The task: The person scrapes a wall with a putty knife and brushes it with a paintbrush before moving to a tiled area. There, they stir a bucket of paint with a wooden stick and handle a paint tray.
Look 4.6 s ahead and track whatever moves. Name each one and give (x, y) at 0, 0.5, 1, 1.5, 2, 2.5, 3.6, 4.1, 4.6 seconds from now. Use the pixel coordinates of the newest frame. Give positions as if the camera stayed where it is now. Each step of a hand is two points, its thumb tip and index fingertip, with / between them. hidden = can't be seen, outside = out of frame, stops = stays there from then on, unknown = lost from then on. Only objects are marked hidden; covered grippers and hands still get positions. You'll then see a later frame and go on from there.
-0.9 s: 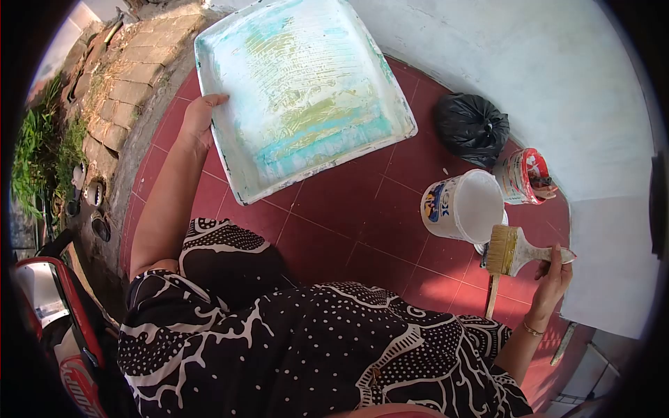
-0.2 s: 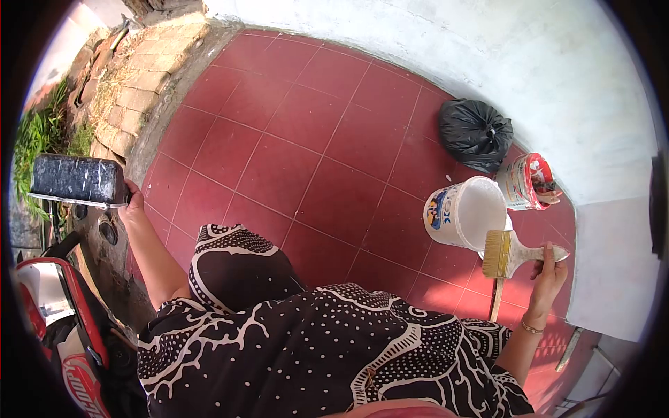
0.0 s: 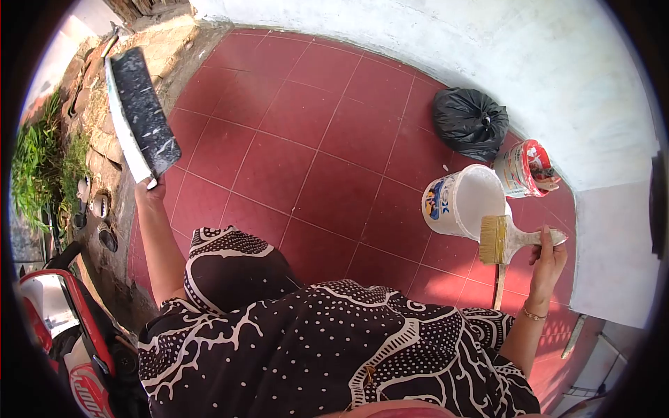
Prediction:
paint-stained plastic paint tray: (140, 113) (337, 170) (404, 183) stops
wide paintbrush: (514, 239) (525, 255) (573, 276) (566, 285) (566, 286) (566, 287) (556, 282) (548, 277) (525, 275)
white paint bucket: (464, 203) (464, 203) (464, 203) (467, 200) (467, 200) (467, 207) (452, 167) (334, 122) (261, 108)
left hand: (145, 174)/(147, 165) (285, 149)/(285, 141) (380, 106)/(366, 101) (466, 174)/(451, 172) (458, 185)/(452, 178) (453, 196)/(450, 189) (432, 137)/(426, 130) (288, 99)/(290, 96) (214, 94)/(215, 98)
right hand: (548, 227)/(539, 232) (564, 248)/(553, 252) (605, 289)/(595, 284) (600, 296)/(590, 291) (601, 297)/(590, 292) (600, 298)/(591, 292) (593, 289)/(582, 284) (586, 283)/(576, 280) (566, 257)/(557, 256)

